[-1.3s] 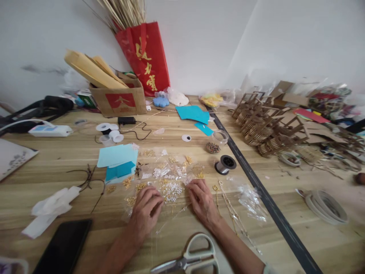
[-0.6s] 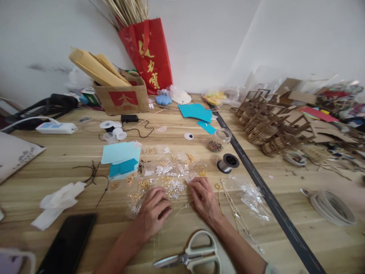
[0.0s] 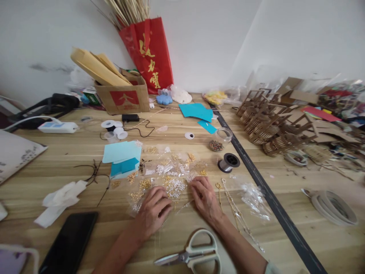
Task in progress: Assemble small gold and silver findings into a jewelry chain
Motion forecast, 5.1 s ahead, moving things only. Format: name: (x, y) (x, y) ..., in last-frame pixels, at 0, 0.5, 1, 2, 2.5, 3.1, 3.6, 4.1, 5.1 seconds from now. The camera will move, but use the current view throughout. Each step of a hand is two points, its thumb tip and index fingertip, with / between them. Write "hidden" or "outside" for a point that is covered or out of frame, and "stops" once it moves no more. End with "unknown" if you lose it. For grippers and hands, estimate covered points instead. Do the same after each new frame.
thin beaded wire strand: (182, 209) (182, 209) (182, 209) (180, 209) (178, 211) (173, 215) stops
left hand: (171, 203)/(173, 206) (167, 221)/(164, 223) (167, 218)/(165, 224) (171, 215)/(169, 220) (163, 219)/(160, 225) (160, 219)/(158, 226) (162, 220)/(159, 227) (162, 220)/(159, 228) (163, 205)/(165, 208)
right hand: (194, 187)/(187, 186) (194, 187)/(187, 186) (194, 187)/(187, 186) (194, 187)/(187, 187) (188, 195)/(181, 192) (179, 204)/(174, 206) (178, 203)/(175, 206) (179, 201)/(176, 206) (178, 199)/(177, 204)

